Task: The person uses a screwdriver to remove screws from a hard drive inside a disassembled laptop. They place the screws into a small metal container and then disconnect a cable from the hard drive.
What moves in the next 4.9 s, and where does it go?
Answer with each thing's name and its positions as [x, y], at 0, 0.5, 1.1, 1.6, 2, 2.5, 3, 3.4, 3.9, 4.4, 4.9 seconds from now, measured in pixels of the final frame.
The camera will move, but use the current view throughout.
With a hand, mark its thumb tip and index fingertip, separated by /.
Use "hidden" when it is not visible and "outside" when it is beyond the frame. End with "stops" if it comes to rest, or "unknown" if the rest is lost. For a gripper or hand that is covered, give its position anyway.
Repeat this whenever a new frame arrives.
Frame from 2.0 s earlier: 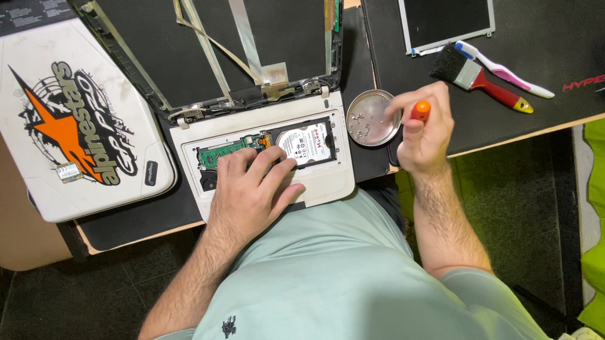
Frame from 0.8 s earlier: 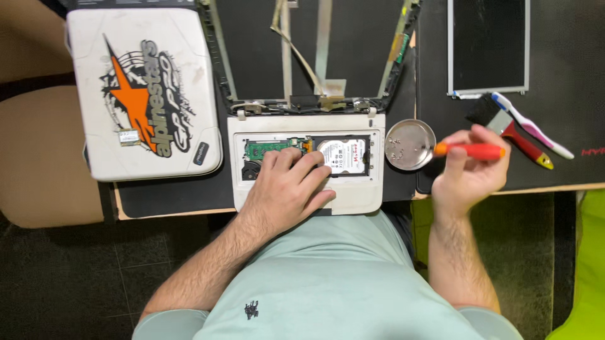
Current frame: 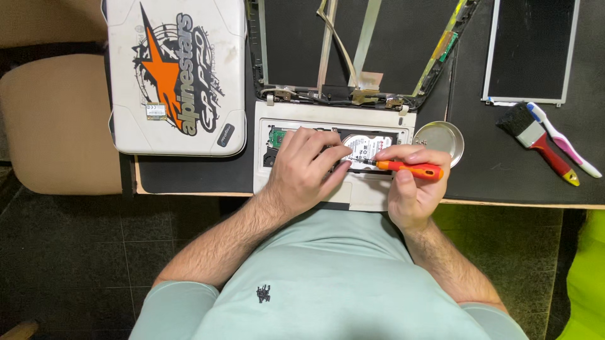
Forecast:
orange-handled screwdriver: [406, 168] [404, 171] [402, 172] [401, 170] [402, 170] [389, 137] [372, 125] [368, 124] [364, 126] [338, 133] [341, 128]
left hand: [349, 158]/[347, 151] [349, 159]/[347, 157] [349, 160]/[348, 161] [347, 158]/[345, 160] [348, 159]/[346, 160] [349, 185]/[339, 157] [349, 188]/[339, 159] [348, 187]/[339, 159] stops
right hand: [405, 167]/[413, 160] [399, 169]/[406, 167] [397, 169]/[405, 167] [381, 169]/[400, 155] [382, 166]/[398, 150] [370, 137]/[388, 109] [355, 125]/[372, 99] [351, 124]/[367, 99] [343, 129]/[361, 104] [335, 121]/[366, 128] [357, 126]/[363, 125]

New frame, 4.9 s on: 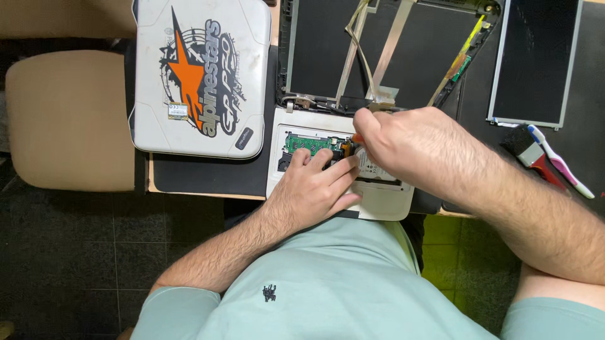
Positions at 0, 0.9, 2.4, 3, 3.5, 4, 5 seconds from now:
orange-handled screwdriver: [358, 138] hidden hidden hidden hidden [382, 138] [492, 166]
left hand: [360, 196]/[350, 170] [359, 194]/[352, 170] [359, 189]/[354, 171] [359, 188]/[356, 169] [359, 189]/[357, 169] [351, 179]/[340, 167] [374, 196]/[371, 173]
right hand: [374, 137]/[380, 136] [356, 131]/[382, 137] [364, 139]/[367, 126] [366, 136]/[363, 127] [366, 133]/[363, 129] [390, 141]/[393, 138] [474, 155]/[501, 152]

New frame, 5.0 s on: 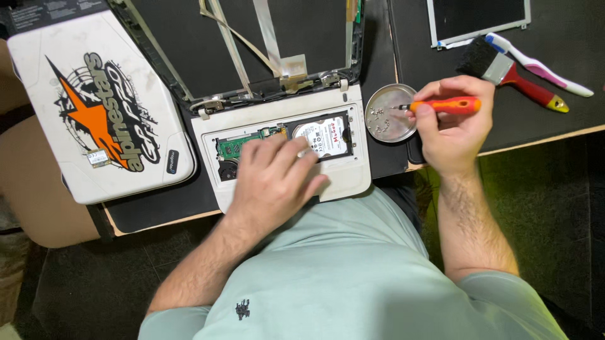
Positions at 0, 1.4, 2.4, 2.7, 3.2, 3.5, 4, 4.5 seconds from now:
orange-handled screwdriver: [443, 106] [455, 117] [433, 118] [438, 115] [453, 103] [443, 120] [390, 147] [377, 164]
left hand: [329, 178]/[312, 157] [359, 178]/[349, 140] [358, 179]/[349, 140] [358, 179]/[349, 140] [358, 178]/[349, 140] [349, 167]/[343, 140] [335, 157]/[333, 154] [339, 165]/[328, 170]
right hand: [421, 100]/[448, 86] [433, 115]/[450, 102] [402, 115]/[430, 110] [409, 110]/[437, 105] [422, 97]/[452, 90] [419, 120]/[446, 106] [365, 148]/[393, 134] [335, 166]/[365, 168]

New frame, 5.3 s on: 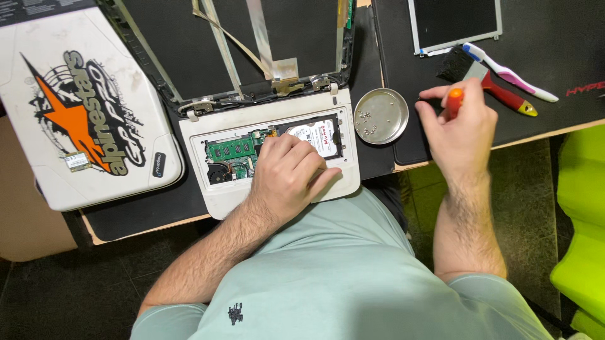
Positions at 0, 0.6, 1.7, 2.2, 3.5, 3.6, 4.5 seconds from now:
orange-handled screwdriver: [455, 100] [388, 105] [406, 119] [450, 96] [463, 98] [461, 98] [467, 98]
right hand: [421, 102]/[448, 102] [397, 107]/[399, 103] [393, 126]/[410, 121] [427, 103]/[442, 99] [447, 100]/[456, 100] stops

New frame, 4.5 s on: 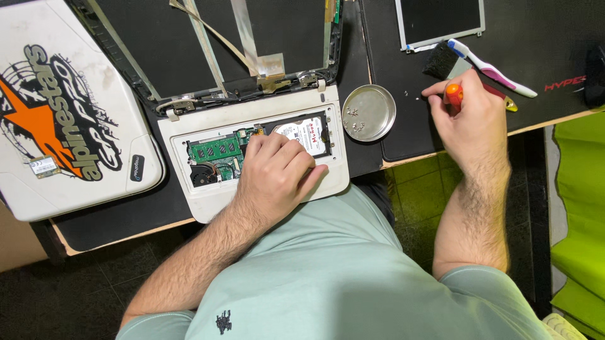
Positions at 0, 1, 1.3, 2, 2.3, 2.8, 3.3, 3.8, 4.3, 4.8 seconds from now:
orange-handled screwdriver: [454, 94] [473, 98] [459, 98] [447, 101] [450, 106] [473, 97] [482, 85] [464, 95] [455, 93] [434, 108]
tiny silver screw: [406, 93] [406, 93] [406, 93] [406, 93] [405, 99] [420, 93] [420, 90] [399, 103] hidden hidden
right hand: [438, 96]/[443, 95] [461, 87]/[458, 88] [448, 83]/[455, 89] [430, 87]/[442, 94] [432, 93]/[442, 98] [467, 89]/[472, 86] [458, 78]/[481, 80] [421, 99]/[433, 93] [416, 98]/[428, 92] [397, 107]/[409, 102]

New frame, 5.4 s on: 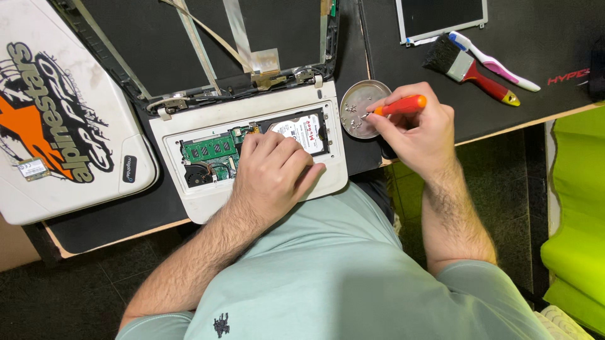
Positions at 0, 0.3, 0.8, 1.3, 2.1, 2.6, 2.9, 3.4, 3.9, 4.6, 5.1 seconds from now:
orange-handled screwdriver: [401, 106] [414, 97] [455, 86] [493, 79] [484, 88] [414, 113] [397, 109] [388, 121] [410, 116] [395, 119] [439, 96]
right hand: [371, 111]/[390, 103] [385, 99]/[405, 91] [417, 91]/[440, 89] [465, 77]/[481, 76] [459, 86]/[472, 86] [382, 121]/[399, 109] [368, 110]/[392, 101] [358, 119]/[382, 114] [381, 116]/[406, 110] [367, 120]/[390, 113] [416, 97]/[432, 91]

